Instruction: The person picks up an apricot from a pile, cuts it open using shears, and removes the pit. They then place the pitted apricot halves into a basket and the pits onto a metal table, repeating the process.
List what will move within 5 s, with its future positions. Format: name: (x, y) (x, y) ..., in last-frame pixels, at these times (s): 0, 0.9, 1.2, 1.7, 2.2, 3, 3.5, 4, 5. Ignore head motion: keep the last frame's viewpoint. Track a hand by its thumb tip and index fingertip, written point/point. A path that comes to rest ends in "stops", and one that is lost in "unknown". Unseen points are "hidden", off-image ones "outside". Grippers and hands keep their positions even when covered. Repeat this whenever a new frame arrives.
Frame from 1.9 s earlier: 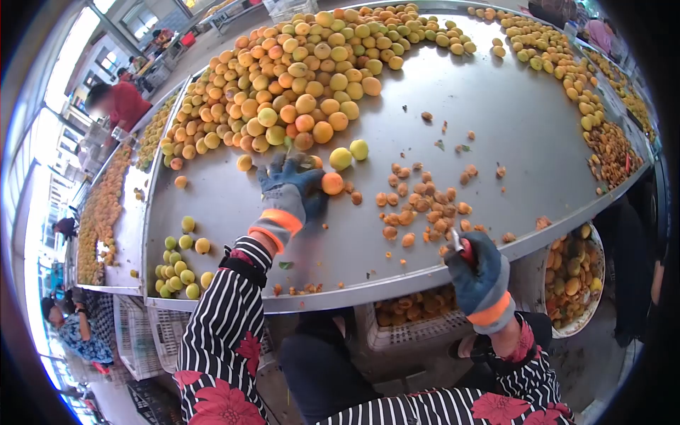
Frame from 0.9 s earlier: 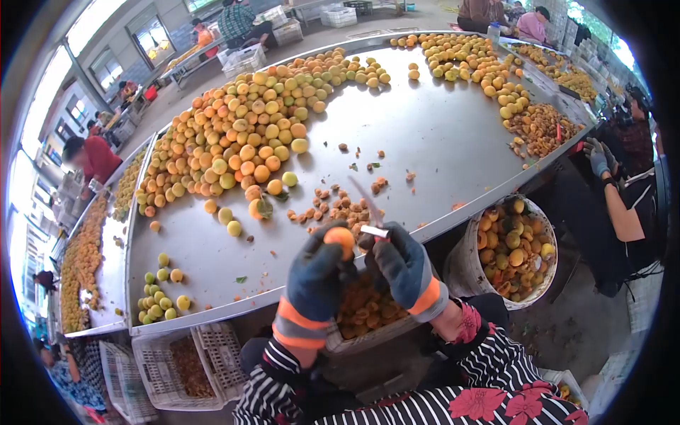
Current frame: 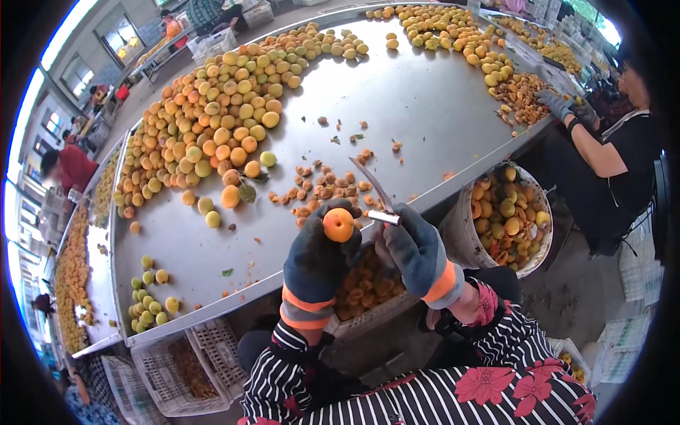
red-handled curved pitting knife: (384, 215) (355, 232) (351, 225) (345, 232) (349, 234) (349, 243) (353, 249) (355, 253) (359, 259)
orange apricot: (338, 224) (336, 230) (332, 227) (320, 223) (319, 220) (322, 230) (329, 235) (329, 240) (325, 244)
left hand: (351, 233)/(347, 211) (329, 229)/(339, 213) (326, 227)/(333, 213) (314, 227)/(321, 203) (298, 215)/(325, 207) (318, 225)/(296, 184) (304, 225)/(322, 194) (328, 243)/(321, 201) (346, 239)/(280, 190)
right hand: (384, 232)/(375, 230) (354, 247)/(357, 235) (342, 247)/(344, 241) (344, 245)/(343, 237) (344, 249)/(346, 234) (349, 258)/(350, 248) (350, 263)/(352, 246) (354, 268)/(352, 250) (360, 270)/(359, 252)

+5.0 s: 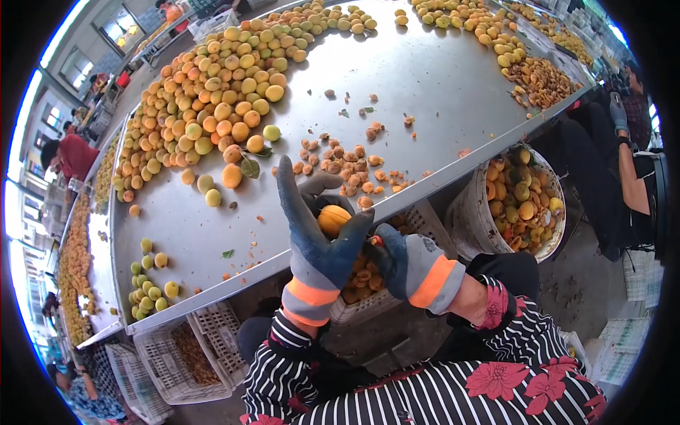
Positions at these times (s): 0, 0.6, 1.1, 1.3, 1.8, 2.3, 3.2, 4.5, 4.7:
red-handled curved pitting knife: (372, 239) (371, 238) (402, 212) (378, 210) (395, 208) (372, 212) (338, 145) (266, 129) (288, 198)
orange apricot: (335, 221) (334, 214) (355, 240) (359, 253) (377, 255) (362, 239) (359, 276) (237, 259) (261, 270)
pale orange apricot: (233, 154) (233, 154) (233, 154) (233, 154) (233, 154) (233, 154) (233, 154) (250, 159) (258, 236)
green leaf sprig: (250, 167) (250, 167) (250, 167) (250, 167) (250, 167) (250, 167) (250, 167) (283, 169) (305, 243)
left hand: (358, 215)/(285, 160) (345, 220)/(297, 161) (354, 252)/(334, 175) (367, 245)/(341, 171) (365, 228)/(366, 195) (347, 221)/(361, 194) (359, 268)/(363, 266) (212, 239)/(230, 221) (234, 243)/(272, 220)
right hand: (373, 251)/(372, 231) (370, 251)/(369, 248) (388, 236)/(387, 219) (371, 232)/(364, 221) (379, 228)/(379, 214) (365, 239)/(362, 211) (340, 163)/(346, 145) (261, 153)/(269, 148) (276, 225)/(280, 219)

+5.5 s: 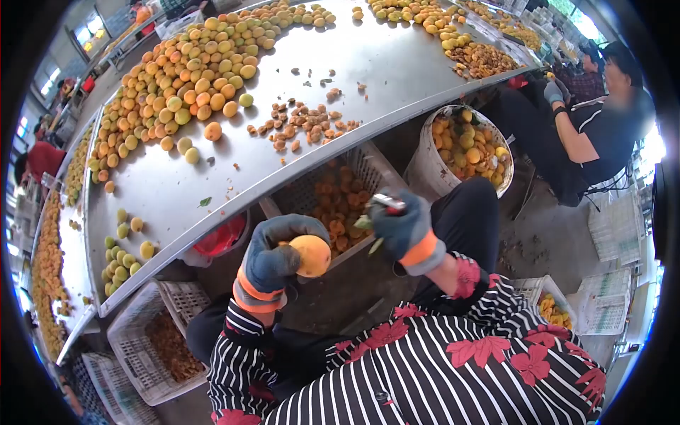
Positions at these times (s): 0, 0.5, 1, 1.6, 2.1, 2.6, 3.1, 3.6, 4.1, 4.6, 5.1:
red-handled curved pitting knife: (388, 202) (393, 237) (365, 179) (372, 186) (410, 244) (386, 198) (366, 201) (359, 206) (406, 235) (436, 270) (436, 269)
orange apricot: (267, 199) (282, 220) (304, 216) (314, 219) (314, 219) hidden hidden hidden hidden hidden hidden
pale orange apricot: (309, 256) (305, 208) (332, 204) (343, 213) (339, 205) (344, 199) (341, 201) (336, 202) (382, 239) (426, 255) (447, 256)
left hand: (295, 251)/(319, 222) (298, 227)/(306, 188) (330, 226)/(330, 190) (343, 226)/(340, 197) (345, 225)/(336, 194) (340, 209)/(349, 181) (342, 208)/(346, 182) (335, 210)/(343, 185) (380, 249)/(346, 190) (417, 267)/(418, 230) (440, 264)/(437, 232)
right hand: (369, 216)/(371, 217) (384, 257)/(384, 248) (343, 205)/(346, 187) (364, 205)/(353, 184) (405, 255)/(403, 249) (385, 215)/(377, 209) (364, 216)/(362, 205) (353, 218)/(354, 203) (403, 260)/(384, 260) (437, 289)/(432, 267) (434, 286)/(431, 260)

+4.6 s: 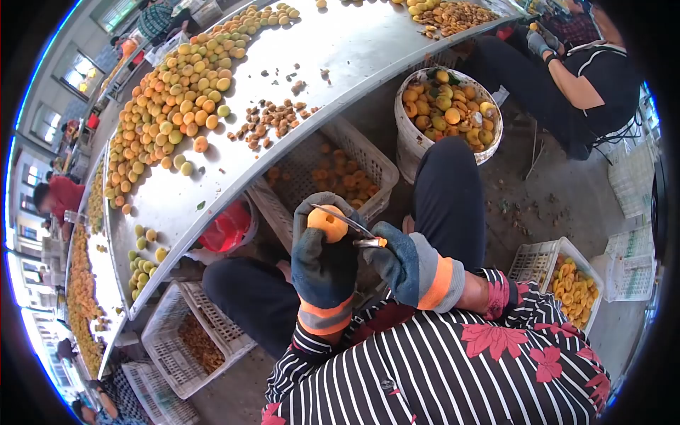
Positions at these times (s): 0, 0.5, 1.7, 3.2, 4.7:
red-handled curved pitting knife: (370, 239) (378, 239) (379, 247) (386, 248) (386, 254)
pale orange apricot: (327, 223) (350, 223) (350, 232) (349, 230) (354, 235)
left hand: (315, 235)/(330, 200) (338, 231)/(352, 200) (361, 240)/(336, 190) (365, 242)/(326, 177) (372, 244)/(318, 171)
right hand: (370, 259)/(367, 237) (376, 257)/(372, 230) (379, 267)/(368, 233) (385, 265)/(386, 251) (388, 271)/(380, 251)

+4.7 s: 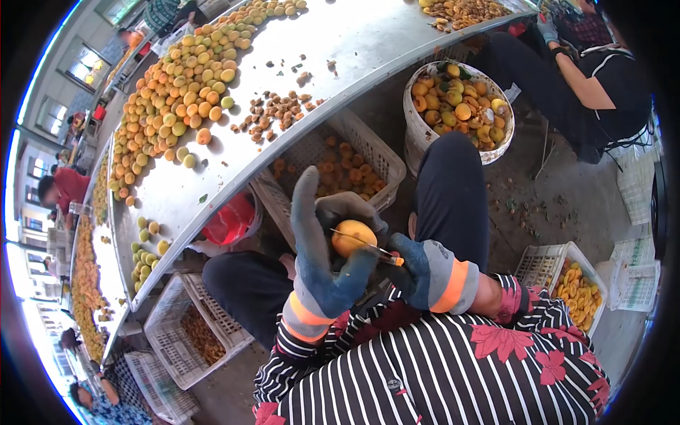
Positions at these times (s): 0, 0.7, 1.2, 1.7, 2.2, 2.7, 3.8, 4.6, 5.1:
red-handled curved pitting knife: (389, 257) (404, 202) (381, 225) (375, 237) (374, 226) (388, 182) (398, 194) (420, 124) (345, 93)
orange apricot: hidden hidden hidden hidden hidden (368, 234) (365, 258) (355, 241) (319, 205)
pale orange apricot: (354, 239) (366, 247) (371, 234) (359, 232) (358, 218) (373, 212) (375, 231) (358, 212) (321, 180)
left hand: (373, 249)/(317, 170) (397, 251)/(298, 179) (369, 243)/(371, 196) (363, 226)/(353, 194) (375, 213)/(359, 183) (361, 214)/(368, 203) (359, 217)/(381, 189) (338, 205)/(355, 191) (307, 173)/(317, 161)
right hand: (390, 275)/(382, 253) (400, 229)/(388, 223) (366, 245)/(367, 224) (359, 242)/(364, 227) (355, 237)/(360, 212) (371, 199)/(366, 191) (372, 209)/(368, 201) (392, 124)/(387, 148) (317, 97)/(319, 125)

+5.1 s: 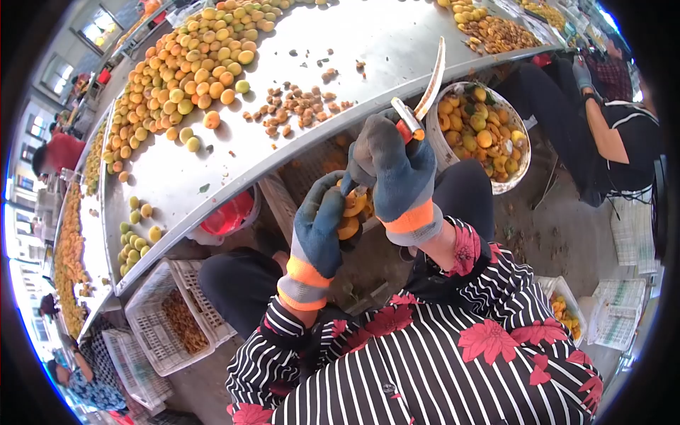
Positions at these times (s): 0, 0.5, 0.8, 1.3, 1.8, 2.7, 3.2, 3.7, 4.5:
red-handled curved pitting knife: (410, 120) (342, 49) (332, 56) (321, 51) (357, 29) (301, 62) (297, 77) (287, 87) (278, 89)
pale orange apricot: (353, 201) (293, 124) (287, 113) (291, 111) hidden hidden hidden hidden hidden
red-blushed orange apricot: (211, 119) (211, 119) (211, 119) (211, 119) (211, 119) (221, 118) (271, 92) (267, 94) (263, 100)
left hand: (341, 193)/(348, 177) (307, 122)/(300, 112) (296, 117)/(287, 97) (280, 101)/(287, 101) (325, 134)/(318, 123) (223, 109)/(221, 111) (283, 93)/(265, 73) (278, 98)/(267, 82) (268, 93)/(269, 90)
right hand: (378, 117)/(373, 148) (329, 45)/(327, 69) (322, 52)/(317, 67) (324, 37)/(316, 52) (350, 19)/(340, 35) (300, 70)/(288, 76) (294, 86)/(289, 94) (282, 95)/(285, 99) (275, 96)/(271, 114)

